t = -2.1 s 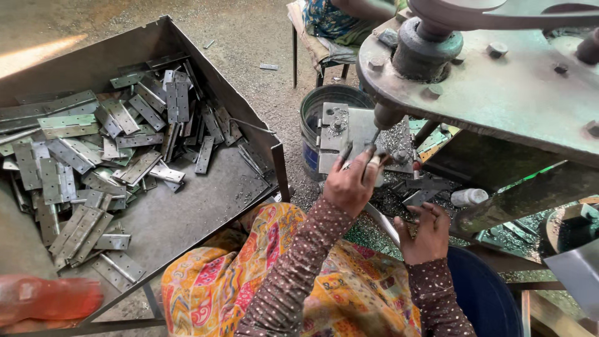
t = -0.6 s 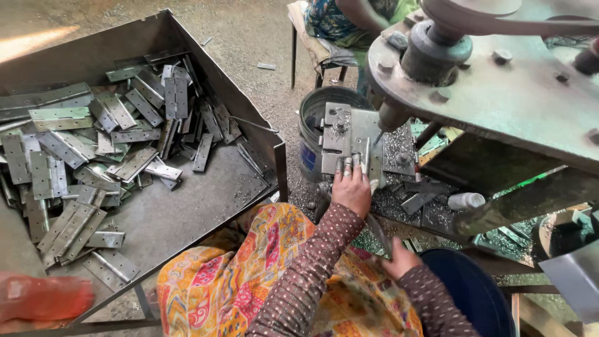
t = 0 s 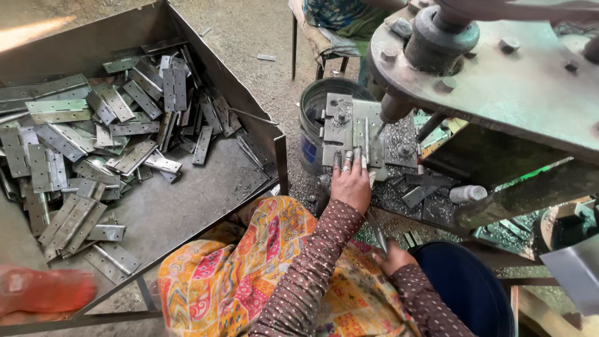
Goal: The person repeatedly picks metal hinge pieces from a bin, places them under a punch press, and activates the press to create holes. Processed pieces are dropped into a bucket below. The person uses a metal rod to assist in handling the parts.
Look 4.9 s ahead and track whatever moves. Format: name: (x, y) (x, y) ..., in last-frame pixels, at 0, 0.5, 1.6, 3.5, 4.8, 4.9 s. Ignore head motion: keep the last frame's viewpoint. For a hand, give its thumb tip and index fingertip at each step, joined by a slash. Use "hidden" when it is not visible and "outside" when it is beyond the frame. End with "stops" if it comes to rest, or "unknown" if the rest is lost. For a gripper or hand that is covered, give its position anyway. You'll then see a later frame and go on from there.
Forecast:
steel butt hinge: (367, 139) (365, 121) (369, 112) stops
steel butt hinge: (202, 145) (202, 145) (202, 145) (194, 154) (365, 144) (368, 150)
metal press lever handle: (377, 232) (379, 225) (378, 230) hidden (383, 206) (383, 207)
left hand: (364, 174)/(361, 167) (367, 159)/(362, 153) (364, 146)/(360, 141) (209, 161)/(198, 157) (354, 165)/(347, 152) (366, 172)/(354, 158)

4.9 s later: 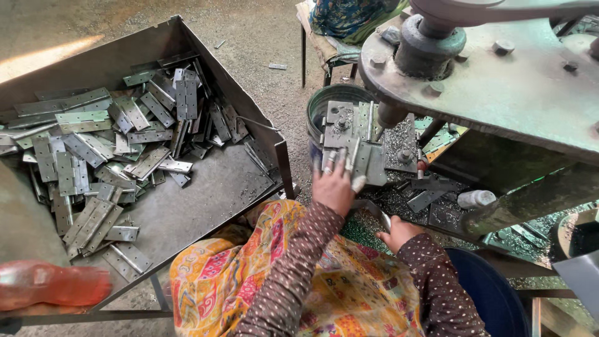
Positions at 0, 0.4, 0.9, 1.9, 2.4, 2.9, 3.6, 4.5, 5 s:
steel butt hinge: (355, 156) (366, 158) (366, 154) (364, 134) (365, 126) (364, 121) (382, 183) (355, 161) (368, 154)
metal press lever handle: (380, 214) (381, 221) (375, 235) (377, 231) (382, 219) (381, 227) (390, 229) (390, 229) (377, 236)
left hand: (359, 179)/(348, 165) (367, 183)/(361, 174) (363, 181)/(360, 174) (365, 161)/(365, 153) (367, 158)/(361, 155) (363, 154)/(359, 154) (384, 174)/(366, 170) (368, 180)/(346, 164) (365, 174)/(362, 169)
right hand: (379, 234)/(395, 227) (383, 239)/(397, 231) (374, 257)/(390, 239) (378, 250)/(392, 239) (378, 243)/(397, 236) (378, 242)/(393, 236) (410, 216)/(426, 205) (406, 219)/(418, 207) (379, 248)/(393, 236)

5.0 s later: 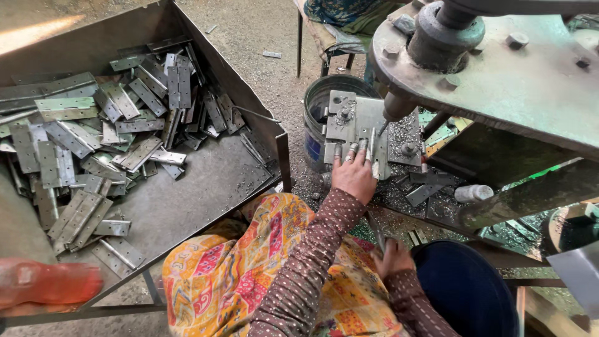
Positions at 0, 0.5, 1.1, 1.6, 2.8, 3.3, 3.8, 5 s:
steel butt hinge: (372, 150) (368, 140) (371, 135) (371, 125) (373, 109) stops
steel butt hinge: (168, 157) (168, 157) (168, 157) (168, 157) (168, 157) (165, 149) (189, 184) (204, 190)
metal press lever handle: (376, 232) (382, 220) (385, 218) (375, 229) hidden hidden (393, 199) (406, 203)
left hand: (368, 170)/(364, 165) (366, 168)/(362, 161) (366, 170)/(364, 163) (366, 162)/(365, 154) (218, 159)/(196, 152) (180, 149)/(174, 144) (199, 192)/(195, 181) (199, 194)/(192, 186)

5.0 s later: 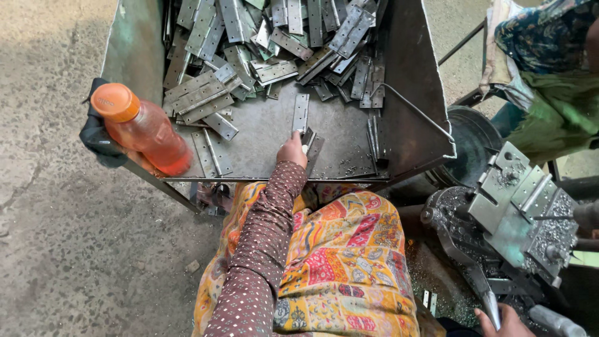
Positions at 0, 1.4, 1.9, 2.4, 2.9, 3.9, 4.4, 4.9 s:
steel butt hinge: (310, 148) (530, 236) (525, 238) (531, 223) (534, 206) (534, 207) (543, 275) (504, 211)
metal press lever handle: (484, 292) (465, 296) (449, 300) (438, 296) (439, 300) (464, 298) (491, 317) (491, 317)
left hand: (299, 146)/(298, 135) (507, 250)/(505, 230) (496, 256)/(496, 239) (495, 243)/(497, 229) (502, 230)/(502, 217) (496, 231)/(494, 224) (530, 286)/(532, 275) (506, 234)/(508, 221)
right hand: (472, 305)/(498, 299) (450, 315)/(469, 312) (435, 311)/(454, 315) (421, 315)/(437, 315) (426, 312)/(439, 314) (455, 309)/(469, 311) (504, 318)/(526, 322) (509, 322)/(526, 321)

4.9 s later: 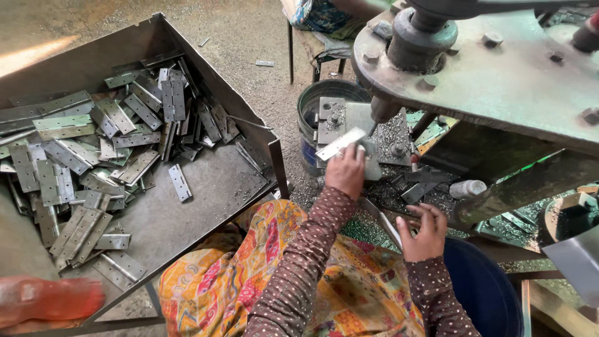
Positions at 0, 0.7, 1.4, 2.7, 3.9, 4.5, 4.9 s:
steel butt hinge: (342, 144) (349, 154) (363, 153) (362, 128) (361, 114) stops
metal press lever handle: (385, 223) (385, 223) (374, 236) (377, 232) (384, 212) stops
left hand: (360, 157)/(355, 147) (361, 173)/(346, 161) (359, 175)/(358, 167) (359, 164)/(357, 159) (199, 191)/(180, 186) (184, 192)/(176, 188) (190, 194)/(184, 196)
right hand: (400, 219)/(410, 209) (395, 222)/(404, 213) (373, 258)/(387, 243) (373, 252)/(385, 245) unknown

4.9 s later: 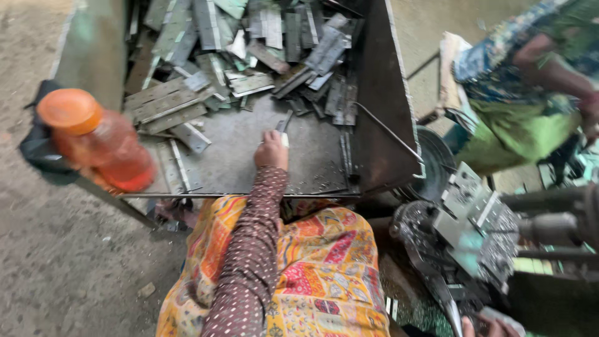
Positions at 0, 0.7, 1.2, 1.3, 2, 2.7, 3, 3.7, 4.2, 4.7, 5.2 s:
steel butt hinge: (283, 128) (377, 182) (520, 265) (525, 275) (496, 261) (492, 249) (492, 251) (488, 236) (497, 240) (503, 245) (513, 229)
metal press lever handle: (447, 304) (447, 304) (447, 304) (447, 304) (447, 304) (406, 302) (420, 297) (413, 303) (423, 303) (416, 304) (404, 305)
left hand: (281, 139)/(274, 136) (359, 191)/(357, 179) (517, 285)/(515, 278) (517, 300)/(517, 291) (466, 275)/(473, 261) (465, 260)/(464, 253) (465, 264)/(463, 256) (463, 249)/(462, 242) (462, 257)/(462, 249) (472, 263)/(470, 249) (471, 252)/(468, 247)
right hand: (457, 322)/(475, 315) (475, 324)/(486, 324) (483, 330)/(491, 325) (486, 331)/(493, 326) (484, 331)/(486, 326) (398, 321)/(412, 319) (413, 314)/(426, 319) (408, 320)/(419, 319) (413, 320)/(424, 328) (409, 324)/(423, 323) (397, 323)/(404, 325)

